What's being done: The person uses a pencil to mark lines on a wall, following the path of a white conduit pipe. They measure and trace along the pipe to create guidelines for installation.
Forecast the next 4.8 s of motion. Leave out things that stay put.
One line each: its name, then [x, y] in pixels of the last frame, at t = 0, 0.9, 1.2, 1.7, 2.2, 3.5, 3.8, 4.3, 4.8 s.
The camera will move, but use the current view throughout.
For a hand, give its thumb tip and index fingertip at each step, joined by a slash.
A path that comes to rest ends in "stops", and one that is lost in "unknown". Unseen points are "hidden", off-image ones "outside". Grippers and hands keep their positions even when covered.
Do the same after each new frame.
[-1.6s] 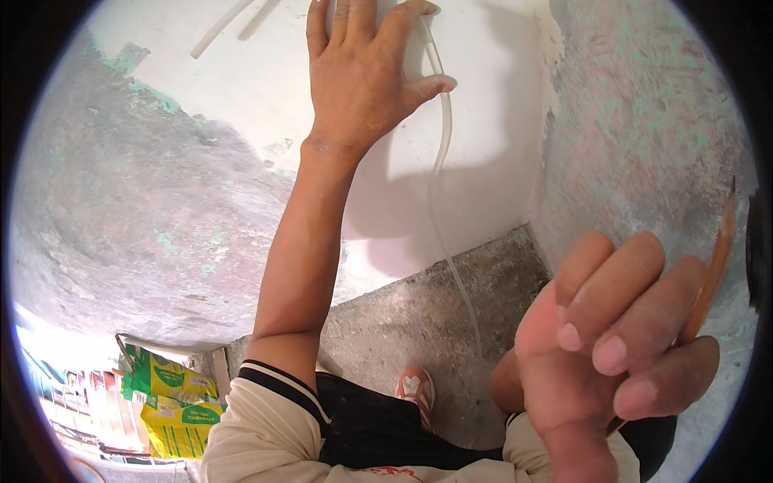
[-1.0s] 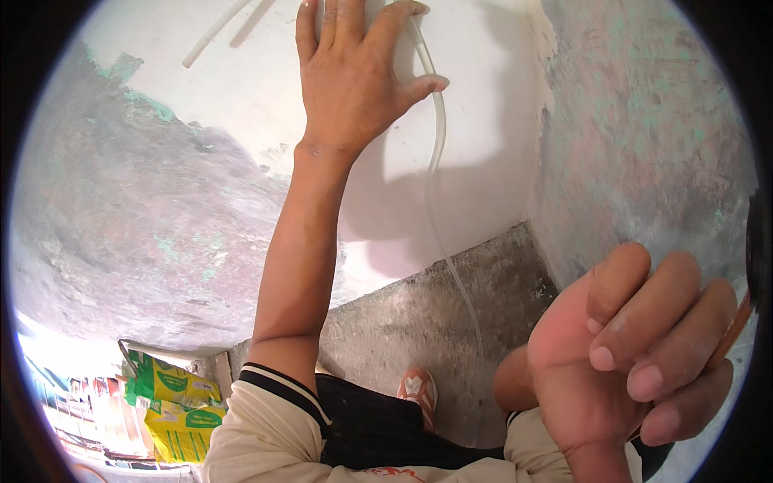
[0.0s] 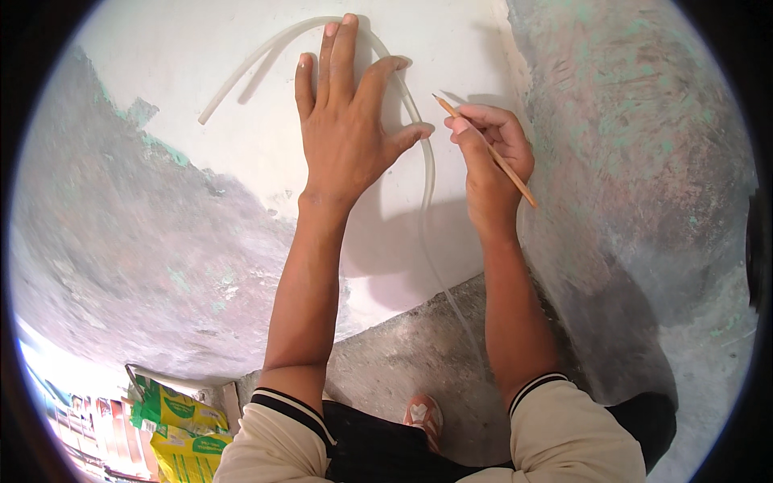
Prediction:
wooden pencil: [489, 150] [480, 148] [480, 147] [467, 142] [461, 141] [467, 141] [462, 141] [469, 139] [462, 141]
right hand: [458, 122]/[463, 114] [448, 122]/[452, 121] [448, 120]/[452, 120] [433, 118]/[437, 113] [426, 118]/[432, 113] [433, 114]/[440, 111] [427, 117]/[433, 114] [435, 114]/[441, 108] [426, 117]/[432, 113]

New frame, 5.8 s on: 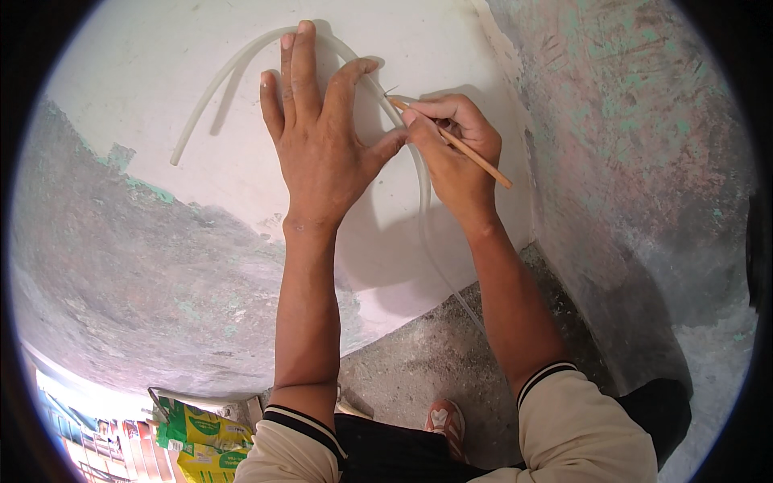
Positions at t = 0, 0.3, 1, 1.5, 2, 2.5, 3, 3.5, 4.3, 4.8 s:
wooden pencil: [452, 140] [457, 138] [451, 141] [463, 135] [458, 142] [454, 140] [454, 139] [512, 143] hidden hidden
translucent white flexible tube: [423, 174] [423, 174] [423, 175] [423, 175] [422, 174] [422, 174] [422, 171] [420, 173] [358, 164] [112, 435]
right hand: [410, 118]/[414, 112] [416, 116]/[421, 112] [410, 119]/[416, 113] [424, 108]/[429, 103] [417, 118]/[420, 112] [414, 116]/[417, 113] [413, 115]/[417, 110] [510, 96]/[486, 111] [444, 229]/[458, 224] outside

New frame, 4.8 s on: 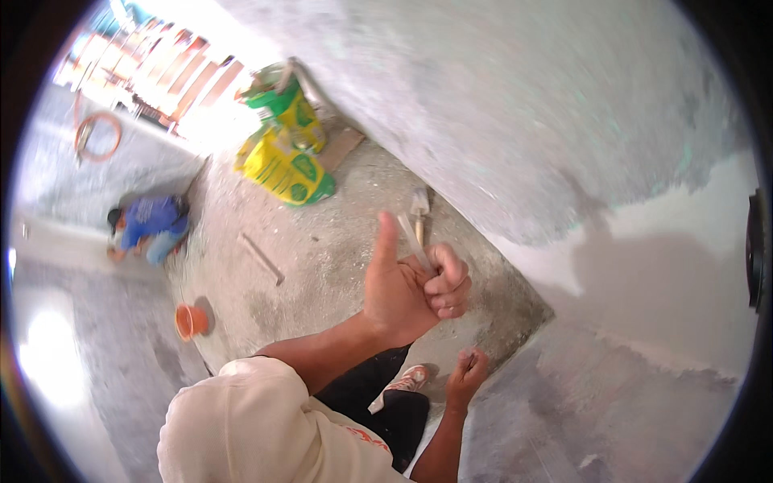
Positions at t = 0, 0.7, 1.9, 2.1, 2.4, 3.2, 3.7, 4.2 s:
wooden pencil: hidden hidden hidden hidden hidden [212, 108] [233, 81] [253, 72]
translucent white flexible tube: [423, 260] [193, 380] [125, 239] [121, 198] [129, 158] [153, 69] [172, 45] [216, 47]
left hand: [378, 214]/[440, 281] [86, 352]/[103, 372] [51, 235]/[59, 239] [54, 189]/[61, 194] [75, 143]/[82, 148] [102, 75]/[107, 78] [130, 43]/[134, 45] [186, 29]/[190, 33]
right hand: [462, 353]/[469, 352] [341, 389]/[352, 383] [263, 284]/[276, 287] [233, 233]/[243, 237] [208, 199]/[215, 203] [207, 110]/[209, 115] [229, 82]/[233, 83] [250, 73]/[256, 72]

